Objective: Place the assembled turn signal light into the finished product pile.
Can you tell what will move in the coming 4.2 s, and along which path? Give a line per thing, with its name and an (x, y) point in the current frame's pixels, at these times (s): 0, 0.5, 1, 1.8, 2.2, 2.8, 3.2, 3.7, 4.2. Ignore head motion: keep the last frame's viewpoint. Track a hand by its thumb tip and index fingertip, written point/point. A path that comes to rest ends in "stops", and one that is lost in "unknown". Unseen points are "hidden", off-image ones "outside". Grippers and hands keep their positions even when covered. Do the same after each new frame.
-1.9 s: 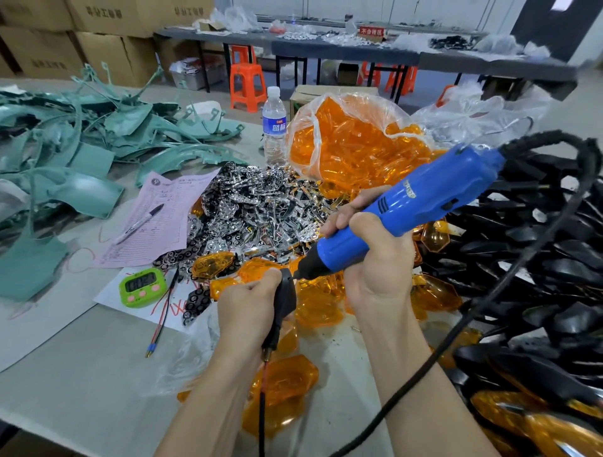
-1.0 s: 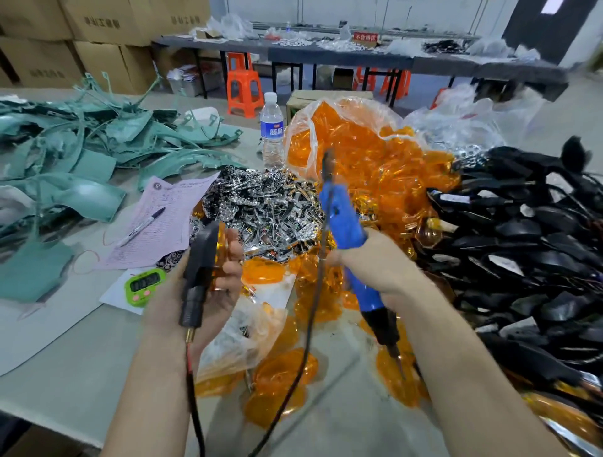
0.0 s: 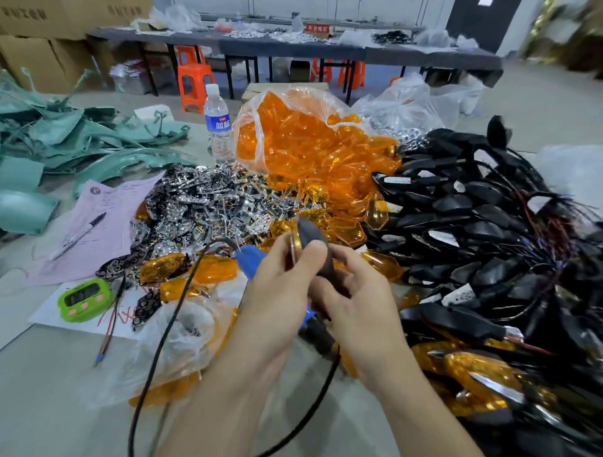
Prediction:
assembled black and amber turn signal: (309, 247) (337, 259) (352, 275) (498, 317) (502, 333) (485, 329) stops
orange lamp cover: hidden hidden hidden hidden hidden hidden hidden (311, 251) (240, 243)
left hand: (322, 248)/(329, 240) (359, 271)/(347, 272) (345, 269)/(345, 234) (458, 257)/(459, 301) (460, 317)/(453, 293) (390, 310)/(399, 284) (340, 282)/(344, 262) (295, 262)/(308, 249) (241, 241)/(249, 237)
right hand: (305, 280)/(307, 247) (335, 289)/(315, 280) (341, 306)/(346, 260) (554, 368)/(534, 335) (534, 351)/(508, 333) (575, 357)/(521, 306) (424, 292)/(387, 273) (365, 259)/(339, 234) (298, 221)/(284, 223)

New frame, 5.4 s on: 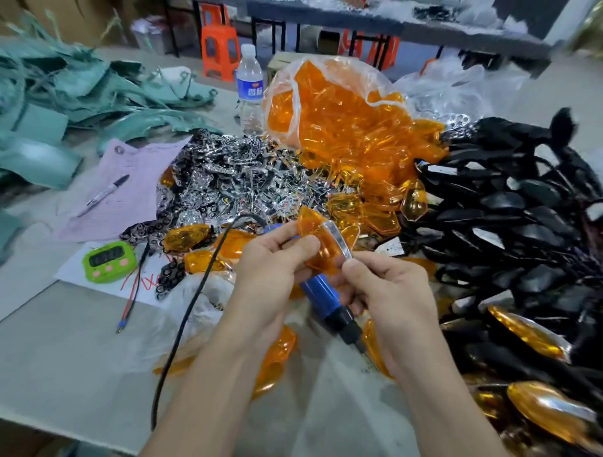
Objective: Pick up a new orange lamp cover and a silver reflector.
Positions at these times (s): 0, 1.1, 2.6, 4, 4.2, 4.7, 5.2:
orange lamp cover: (320, 241) (342, 253) (346, 270) (337, 268) (337, 269) (339, 265) (342, 274)
narrow chrome trim strip: (336, 240) (355, 287) (360, 305) (346, 279) (345, 278) (344, 292) (351, 297)
left hand: (315, 242)/(327, 232) (342, 254)/(354, 243) (344, 286)/(359, 281) (351, 289)/(358, 264) (350, 288)/(359, 262) (354, 276)/(358, 251) (360, 278)/(365, 260)
right hand: (343, 264)/(329, 261) (351, 257)/(357, 246) (356, 281)/(355, 281) (347, 277)/(349, 281) (346, 279)/(349, 283) (349, 260)/(330, 248) (352, 263)/(333, 258)

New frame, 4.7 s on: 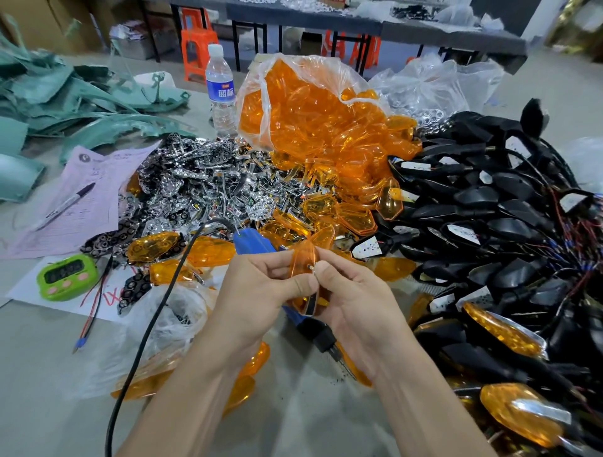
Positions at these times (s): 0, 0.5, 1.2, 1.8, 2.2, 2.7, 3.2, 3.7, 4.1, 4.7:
orange lamp cover: (304, 269) (309, 278) (319, 257) (315, 263) (310, 266) (306, 265) (302, 275) (295, 284) (305, 279) (296, 335)
narrow chrome trim strip: (312, 297) (320, 302) (330, 263) (332, 262) (324, 269) (313, 269) (312, 288) (312, 287) (313, 284) (303, 344)
left hand: (317, 280)/(322, 253) (326, 282)/(331, 262) (326, 265)/(347, 248) (325, 267)/(331, 244) (310, 279)/(326, 263) (311, 276)/(314, 275) (311, 268)/(308, 271) (298, 259)/(296, 264) (300, 265)/(305, 270) (280, 289)/(283, 267)
right hand: (316, 263)/(296, 252) (320, 266)/(301, 261) (339, 262)/(326, 245) (327, 274)/(334, 257) (320, 282)/(322, 269) (316, 283)/(313, 261) (309, 293)/(305, 285) (312, 301)/(311, 302) (305, 304)/(305, 291) (313, 347)/(315, 344)

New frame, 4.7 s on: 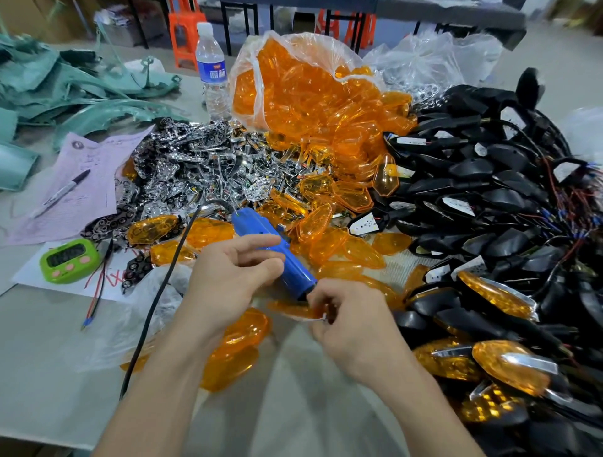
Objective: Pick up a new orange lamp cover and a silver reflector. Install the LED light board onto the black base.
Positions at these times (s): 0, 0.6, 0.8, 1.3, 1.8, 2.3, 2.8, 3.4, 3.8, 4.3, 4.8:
orange lamp cover: (297, 309) (293, 325) stops
narrow chrome trim strip: (303, 318) (291, 332) stops
black lamp base with white LED board and cable: (364, 224) (360, 229) (360, 229) (349, 163) (305, 127) (287, 231) (255, 231) (232, 223) (243, 233) (242, 235) (256, 233)
silver multi-hole reflector: hidden hidden hidden hidden hidden hidden hidden (267, 154) (337, 223) (343, 234) (341, 240)
left hand: (279, 264)/(282, 243) (276, 251)/(284, 243) (270, 246)/(279, 238) (320, 207)/(299, 161) (307, 162)/(321, 147) (290, 221)/(308, 212) (260, 229)/(276, 238) (231, 221)/(255, 225) (248, 229)/(266, 237) (253, 229)/(267, 235) (261, 227)/(274, 237)
right hand: (314, 319)/(315, 315) (374, 222)/(357, 211) (368, 213)/(367, 217) (340, 151)/(340, 148) (293, 145)/(295, 132) (296, 224)/(287, 223) (274, 189)/(279, 213) (281, 148)/(266, 152) (347, 234)/(336, 229) (363, 240)/(359, 234) (356, 232)/(347, 227)

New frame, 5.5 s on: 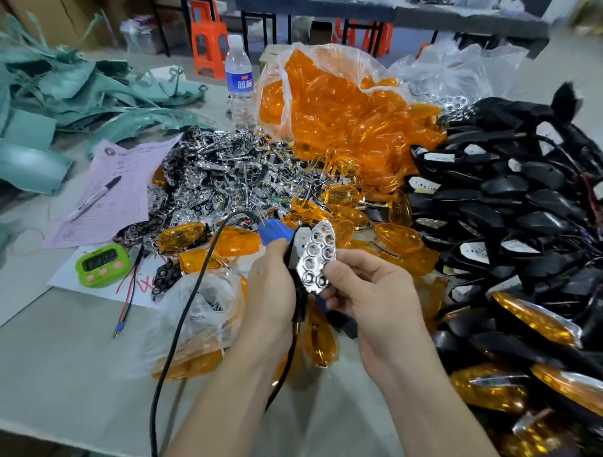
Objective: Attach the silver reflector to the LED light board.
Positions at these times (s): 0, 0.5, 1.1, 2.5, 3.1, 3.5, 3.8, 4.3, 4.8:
black lamp base with white LED board and cable: (300, 253) (313, 269) (315, 268) (317, 266) (324, 264) (323, 260) (326, 256) (336, 251) (329, 248)
silver multi-hole reflector: (318, 256) (316, 265) (321, 263) (325, 260) (331, 255) (329, 252) (330, 250) (332, 245) (335, 240)
left hand: (289, 241)/(308, 254) (305, 247)/(329, 259) (299, 244)/(323, 265) (303, 244)/(329, 261) (309, 253)/(329, 249) (310, 254)/(328, 248) (312, 251)/(331, 238) (322, 256)/(335, 234) (321, 258)/(331, 222)
right hand: (323, 272)/(318, 262) (322, 267)/(322, 261) (330, 265)/(330, 268) (333, 263)/(337, 287) (345, 254)/(346, 278) (343, 249)/(347, 277) (343, 249)/(344, 278) (340, 263)/(341, 269) (340, 260)/(346, 266)

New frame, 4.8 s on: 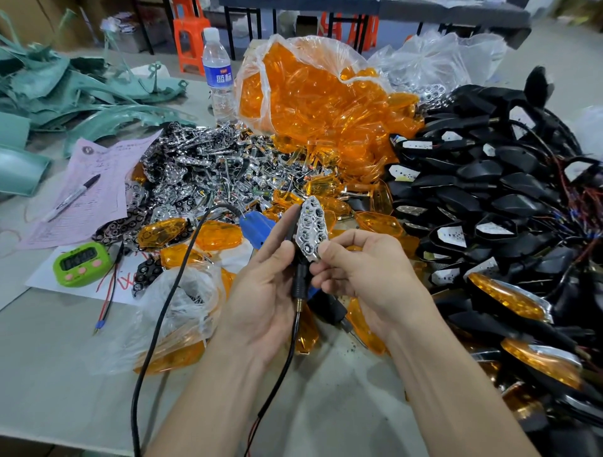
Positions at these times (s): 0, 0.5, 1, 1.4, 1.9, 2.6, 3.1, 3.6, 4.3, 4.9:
black lamp base with white LED board and cable: (305, 236) (303, 238) (302, 245) (301, 256) (287, 259) (309, 239) (290, 235) (273, 223) (273, 218) (292, 216)
silver multi-hole reflector: (311, 228) (312, 230) (312, 238) (308, 252) (284, 251) (308, 237) (289, 233) (273, 220) (273, 216) (292, 214)
left hand: (296, 245)/(306, 210) (304, 253)/(301, 214) (314, 287)/(310, 224) (308, 283)/(305, 233) (297, 251)/(307, 245) (314, 258)/(327, 233) (291, 233)/(302, 233) (276, 221)/(284, 217) (275, 215)/(282, 213) (300, 243)/(302, 205)
right hand: (318, 248)/(323, 253) (320, 249)/(310, 211) (302, 269)/(310, 228) (295, 281)/(303, 232) (297, 286)/(305, 250) (312, 250)/(312, 227) (299, 304)/(313, 265) (301, 325)/(288, 326) (296, 330)/(287, 332) (303, 300)/(291, 298)

